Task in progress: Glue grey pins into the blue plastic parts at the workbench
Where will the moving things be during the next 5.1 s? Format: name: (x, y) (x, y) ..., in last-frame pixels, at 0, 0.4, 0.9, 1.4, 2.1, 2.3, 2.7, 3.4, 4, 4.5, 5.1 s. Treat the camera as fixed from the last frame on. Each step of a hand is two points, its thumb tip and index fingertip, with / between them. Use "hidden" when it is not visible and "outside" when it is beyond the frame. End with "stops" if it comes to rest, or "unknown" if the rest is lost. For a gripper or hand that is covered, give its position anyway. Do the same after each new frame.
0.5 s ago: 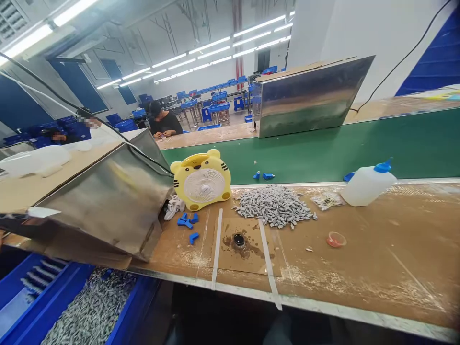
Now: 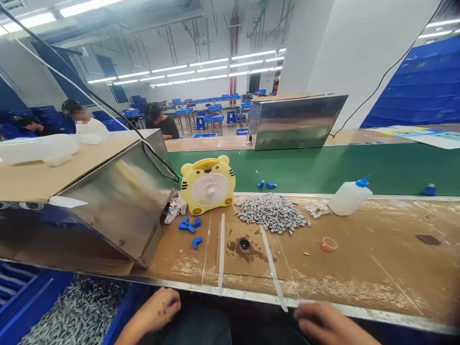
blue plastic part: (197, 242) (201, 244) (215, 232) (224, 235) (222, 219) (224, 218) (223, 211) (239, 182) (235, 177) stops
small bunch of blue plastic parts: (190, 224) (190, 224) (190, 224) (190, 224) (190, 224) (190, 224) (190, 224) (190, 224) (200, 224) (202, 229) (220, 241)
grey pin: hidden hidden (233, 215) (235, 226) (229, 211) (225, 208) hidden hidden hidden (243, 178) (243, 178)
left hand: (187, 302)/(178, 316) (201, 247)/(207, 236) (219, 237)/(222, 235) (232, 246)/(234, 236) (235, 238)/(239, 236) (234, 235)/(239, 245) (235, 232)/(234, 244) (193, 234)/(191, 225) (202, 226)/(203, 222) (200, 221)/(206, 225) (225, 237)/(230, 243)
right hand: (288, 307)/(290, 312) (232, 212)/(233, 211) (246, 226)/(245, 229) (249, 239)/(247, 244) (249, 229)/(242, 228) (244, 228)/(237, 228) (240, 227)/(235, 229) (249, 183)/(250, 187) (242, 213)/(242, 215) (244, 212)/(242, 215) (254, 237)/(258, 245)

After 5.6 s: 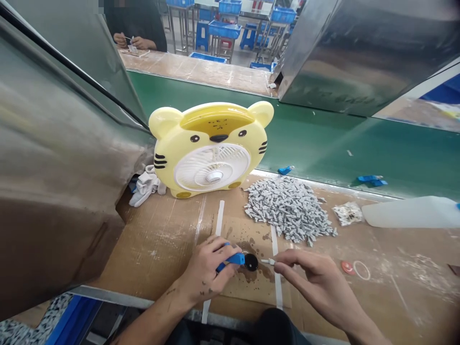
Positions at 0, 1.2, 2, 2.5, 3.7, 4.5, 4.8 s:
blue plastic part: (234, 259) hidden (274, 163) (275, 161) (321, 174) stops
blue plastic part: hidden hidden hidden hidden (212, 232) (218, 244) (216, 244)
small bunch of blue plastic parts: (221, 265) (240, 213) (209, 252) (211, 246) (214, 256) hidden hidden
grey pin: (268, 262) (266, 229) hidden hidden hidden hidden hidden
left hand: (235, 264)/(244, 255) (240, 226)/(251, 207) (212, 228)/(217, 231) (212, 225)/(219, 229) (212, 229)/(217, 234) (225, 251)/(231, 247) (220, 248)/(228, 257)
right hand: (275, 264)/(273, 268) (256, 225)/(254, 234) (265, 161)/(270, 164) (267, 163)/(274, 166) (246, 196)/(248, 198) (245, 197)/(242, 199) (246, 206)/(243, 203)

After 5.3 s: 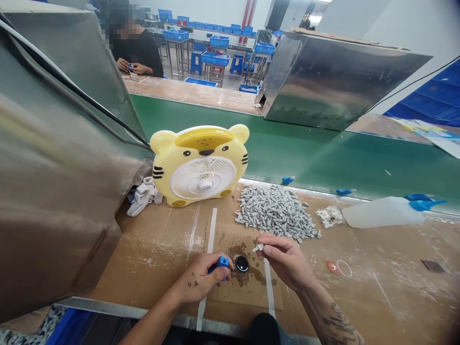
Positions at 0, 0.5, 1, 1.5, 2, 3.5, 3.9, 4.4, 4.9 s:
blue plastic part: (222, 263) (220, 271) (210, 266) (224, 263) (222, 264) (257, 172) stops
blue plastic part: hidden hidden hidden hidden hidden (210, 247) (216, 257) (210, 260) (220, 263)
grey pin: (258, 248) (249, 260) (244, 266) (240, 277) hidden hidden hidden hidden hidden
grey pin: hidden hidden hidden hidden hidden (249, 204) (255, 252) (243, 263) (244, 266)
left hand: (229, 268)/(232, 275) (232, 281)/(236, 278) (228, 283)/(229, 285) (238, 293)/(229, 301) (249, 291)/(233, 311) (211, 242)/(216, 241) (225, 265)/(228, 250) (205, 262)/(212, 257) (225, 270)/(227, 262)
right hand: (263, 249)/(258, 244) (258, 262)/(251, 264) (259, 267)/(247, 274) (257, 278)/(240, 283) (253, 280)/(237, 283) (251, 209)/(247, 204) (259, 254)/(253, 250) (250, 262)/(245, 268) (253, 265)/(250, 273)

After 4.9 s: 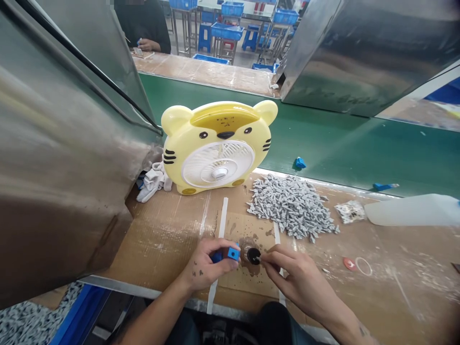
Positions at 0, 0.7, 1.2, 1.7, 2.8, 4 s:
blue plastic part: (232, 253) (250, 251) (252, 247) (253, 252) (275, 161) (275, 161)
blue plastic part: (216, 257) hidden hidden hidden (214, 229) (234, 253)
grey pin: (258, 259) (264, 255) (261, 248) hidden hidden (302, 161)
left hand: (239, 262)/(240, 253) (249, 256)/(257, 245) (251, 247)/(257, 241) (261, 263)/(258, 265) (218, 234)/(221, 223) (243, 261)/(246, 254)
right hand: (268, 259)/(264, 265) (270, 255)/(268, 262) (264, 251)/(258, 254) (261, 248)/(258, 250) (252, 181)/(256, 181) (270, 260)/(261, 263)

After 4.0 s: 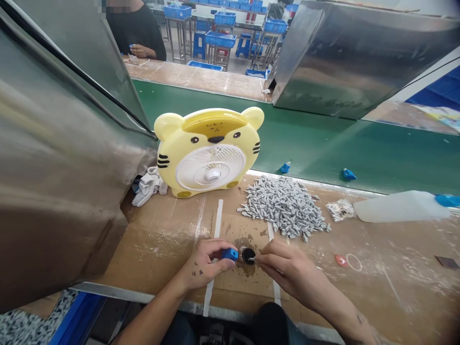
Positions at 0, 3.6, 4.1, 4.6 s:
blue plastic part: (229, 254) (328, 171) stops
right hand: (262, 259)/(254, 263) (244, 210)/(243, 212) (253, 209)/(250, 209) (269, 229)/(265, 221)

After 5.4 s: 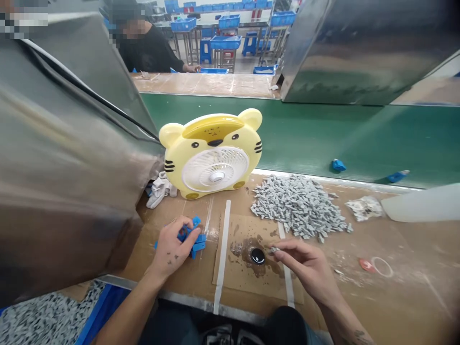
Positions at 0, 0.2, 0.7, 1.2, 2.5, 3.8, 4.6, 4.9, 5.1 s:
blue plastic part: hidden (216, 234) (222, 237) (232, 238) (260, 177) (269, 164) stops
blue plastic part: hidden hidden hidden hidden hidden (225, 233) (235, 247) (237, 254) (237, 257)
large bunch of blue plastic parts: (188, 237) (176, 233) stops
grey pin: (274, 250) (262, 249) (251, 248) (251, 236) hidden (274, 159) stops
left hand: (198, 228)/(196, 229) (217, 241)/(220, 230) (237, 251)/(242, 243) (245, 255)/(249, 248) (212, 219)/(211, 204) (229, 237)/(233, 229) (240, 256)/(243, 249) (241, 263)/(248, 252) (241, 266)/(247, 259)
right hand: (275, 251)/(272, 249) (272, 255)/(267, 255) (273, 261)/(265, 260) (274, 257)/(269, 255) (270, 179)/(270, 185) (274, 177)/(273, 179) (271, 252)/(266, 253) (273, 258)/(264, 262) (275, 258)/(262, 263)

